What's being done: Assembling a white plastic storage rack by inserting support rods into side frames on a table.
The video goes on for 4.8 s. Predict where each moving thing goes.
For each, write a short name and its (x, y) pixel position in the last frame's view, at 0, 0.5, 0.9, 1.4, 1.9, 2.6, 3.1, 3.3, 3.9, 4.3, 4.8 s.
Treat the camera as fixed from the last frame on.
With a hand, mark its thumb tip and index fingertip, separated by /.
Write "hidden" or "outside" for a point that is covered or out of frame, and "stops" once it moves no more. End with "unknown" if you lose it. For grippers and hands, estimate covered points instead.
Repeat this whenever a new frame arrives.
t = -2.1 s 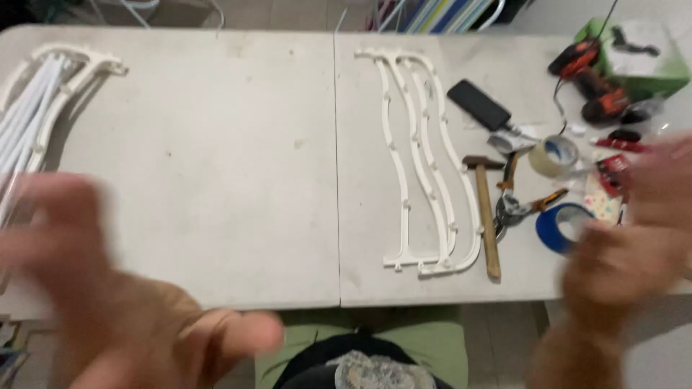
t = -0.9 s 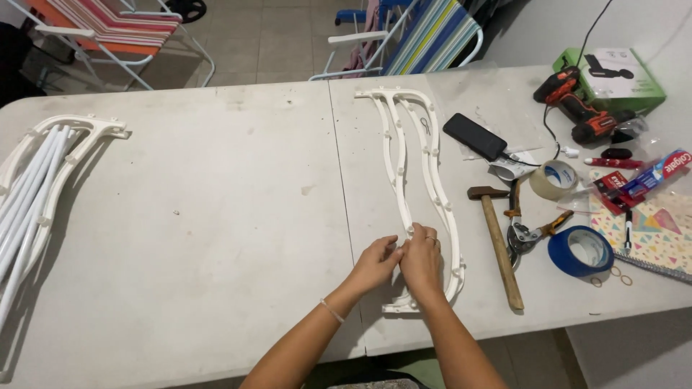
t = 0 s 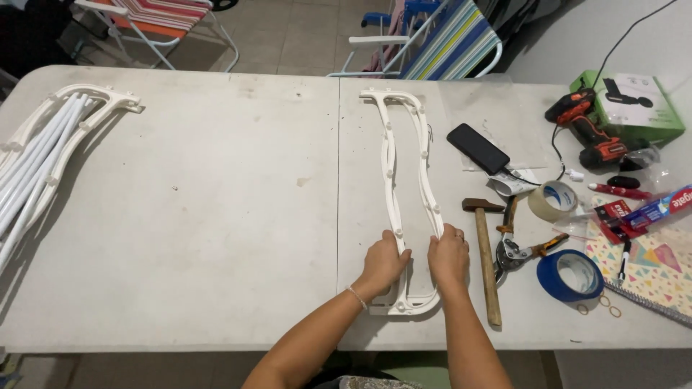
white wavy plastic side frame: (409, 200) (406, 194) (297, 154) (249, 130) (297, 138) (334, 184) (359, 194) (359, 193) (366, 194) (367, 170) (372, 176)
white wavy plastic side frame: (408, 201) (408, 207) (406, 197) (365, 202) (360, 206) (360, 189) stops
left hand: (408, 251)/(394, 246) (400, 254)/(386, 247) (289, 259)/(284, 234) (244, 247)/(244, 224) (276, 238)/(270, 214) (256, 183)/(240, 177) (325, 215)/(329, 187) (330, 220)/(333, 190) (273, 258)/(264, 229) (172, 270)/(154, 251) (12, 252)/outside
right hand: (436, 238)/(444, 230) (434, 243)/(441, 230) (432, 250)/(445, 242) (419, 235)/(428, 223) (427, 245)/(414, 229) (441, 262)/(444, 240) (417, 268)/(417, 273) (416, 265)/(416, 262) (402, 257)/(412, 243) (410, 228)/(420, 211) (362, 247)/(374, 223)

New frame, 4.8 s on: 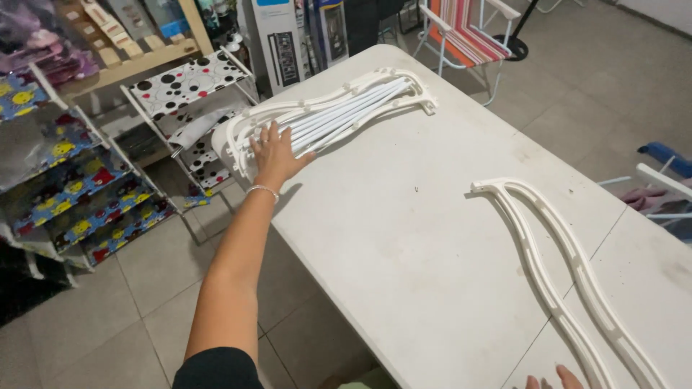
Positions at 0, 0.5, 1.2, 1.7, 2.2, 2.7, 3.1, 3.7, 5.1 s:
stack of white side frames and rods: (330, 117) (330, 117) (337, 127) (379, 170) (417, 239) (418, 247) (419, 241) stops
bundle of white rods: (335, 116) (335, 116) (344, 126) (386, 165) (426, 240) (428, 250) (430, 247) (430, 250) (429, 239)
left hand: (313, 153)/(288, 129) (321, 121)/(288, 92) (330, 124)/(297, 118) (376, 174)/(339, 177) (410, 259)/(374, 246) (444, 286)/(408, 274) (437, 259)/(403, 262) (453, 273)/(405, 259) (434, 265)/(406, 250)
right hand: (525, 369)/(555, 359) (435, 336)/(448, 318) (362, 207)/(370, 193) (381, 178)/(394, 184) (434, 267)/(446, 257) (438, 291)/(451, 274) (431, 303)/(446, 276) (427, 300)/(437, 274) (415, 285)/(412, 260)

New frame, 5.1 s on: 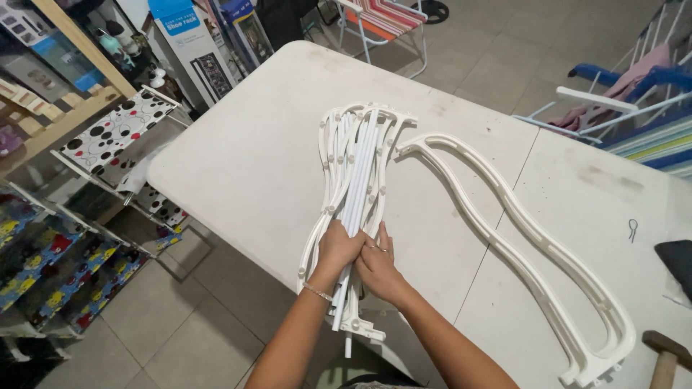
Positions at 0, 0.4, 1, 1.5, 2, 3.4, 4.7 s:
white wavy plastic side frame: (517, 240) (517, 240) (504, 234) (496, 234) (473, 261) (496, 270) (550, 298)
white wavy plastic side frame: (514, 245) (514, 245) (514, 245) (494, 244) (500, 259) (484, 270) (512, 294)
bundle of white rods: (356, 211) (373, 227) (427, 221) (398, 211) (396, 202) (443, 246) (407, 235)
left hand: (367, 232)/(345, 227) (383, 256)/(380, 248) (429, 270)/(424, 252) (409, 249)/(401, 237) (401, 230)/(387, 221) (437, 288)/(439, 272) (404, 268)/(417, 251)
right hand: (354, 255)/(351, 234) (384, 290)/(379, 258) (521, 287)/(536, 285) (497, 294)/(507, 285) (514, 301)/(499, 286) (478, 290)/(469, 308) (560, 357)/(559, 352)

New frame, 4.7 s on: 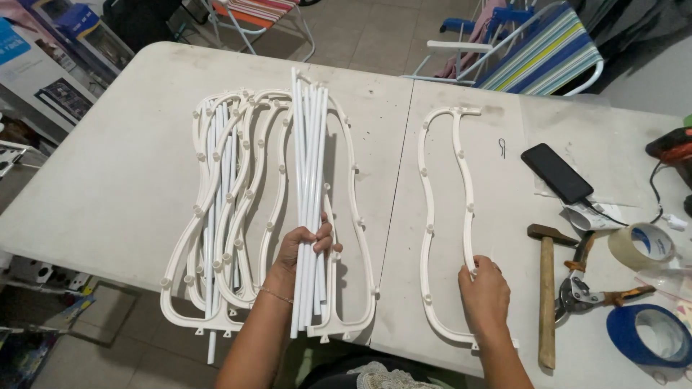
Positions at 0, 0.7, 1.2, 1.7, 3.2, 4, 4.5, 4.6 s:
white wavy plastic side frame: (449, 221) (449, 197) stops
bundle of white rods: (309, 205) (335, 214) (378, 202) (334, 200) (326, 205) (315, 197) stops
white support rod: hidden hidden (408, 176) (528, 233) (528, 221) (530, 226) (559, 206) (558, 207)
left hand: (315, 239)/(323, 218) (353, 251)/(351, 232) (387, 276)/(384, 248) (357, 249)/(350, 236) (335, 248)/(321, 227) (315, 244)/(304, 210) (319, 241)/(311, 215) (321, 240)/(311, 214)
right hand: (467, 268)/(468, 264) (461, 244)/(476, 233) (400, 254)/(388, 244) (523, 235)/(513, 230) (479, 253)/(454, 259) (465, 266)/(446, 267) (486, 255)/(459, 262) (477, 256)/(453, 263)

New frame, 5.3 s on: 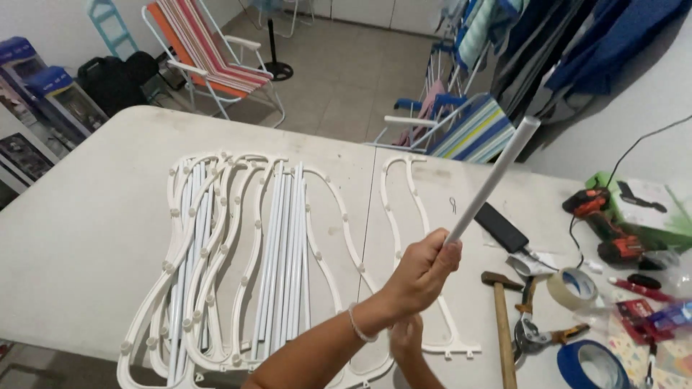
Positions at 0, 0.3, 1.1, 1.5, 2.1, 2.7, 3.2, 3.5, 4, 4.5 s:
white wavy plastic side frame: (339, 265) (340, 268) (342, 266) (339, 266) (340, 263) (342, 264) (343, 267) (350, 260) (353, 260) (355, 264)
white support rod: (460, 229) (460, 245) (452, 218) (445, 211) (444, 215) (461, 238) (471, 249) (494, 230) stops
white support rod: hidden hidden hidden hidden hidden hidden hidden (311, 297) (317, 235) (355, 169)
left hand: (455, 241)/(461, 262) (454, 244)/(444, 282) (447, 217)/(447, 259) (436, 212)/(444, 250) (436, 222)/(441, 263) (455, 251)/(448, 289) (452, 253)/(463, 264) (333, 261)/(323, 254) (318, 275)/(310, 273) (373, 190)/(365, 211)
right hand: (400, 298)/(398, 321) (379, 312)/(384, 328) (407, 335)/(405, 319) (392, 335)/(390, 325) (390, 331)/(391, 325) (395, 335)/(394, 332) (391, 328)/(399, 327) (409, 310)/(413, 304) (424, 311)/(429, 302) (408, 311)/(414, 296)

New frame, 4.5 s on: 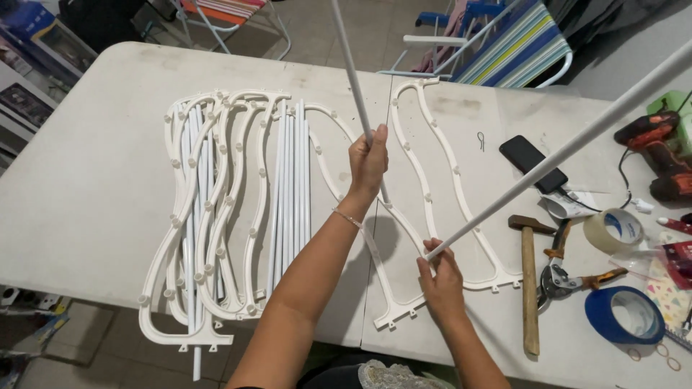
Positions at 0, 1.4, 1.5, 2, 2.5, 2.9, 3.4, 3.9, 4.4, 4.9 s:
white wavy plastic side frame: (365, 211) (363, 208) (363, 208) (363, 210) (363, 208) (362, 208) (363, 208) (363, 207) (371, 220) (375, 229)
white support rod: (360, 103) (390, 104) (407, 104) (434, 95) (437, 103) stops
white support rod: hidden hidden hidden hidden (307, 217) (311, 220) (297, 114) (330, 72) (322, 73) (313, 83)
left hand: (383, 128)/(375, 153) (402, 147)/(389, 167) (408, 155)/(394, 174) (416, 164)/(400, 182) (321, 219)/(308, 217) (311, 231)/(315, 232) (300, 135)/(312, 140) (352, 77)/(345, 102) (356, 97)/(351, 122) (360, 120)/(356, 146)
right hand: (422, 258)/(430, 242) (423, 262)/(422, 250) (423, 262)/(424, 250) (423, 260)/(424, 249) (423, 261)/(428, 248) (422, 263)/(425, 252) (422, 261)/(423, 252) (422, 265)/(424, 253) (432, 279)/(429, 274) (443, 292)/(439, 288)

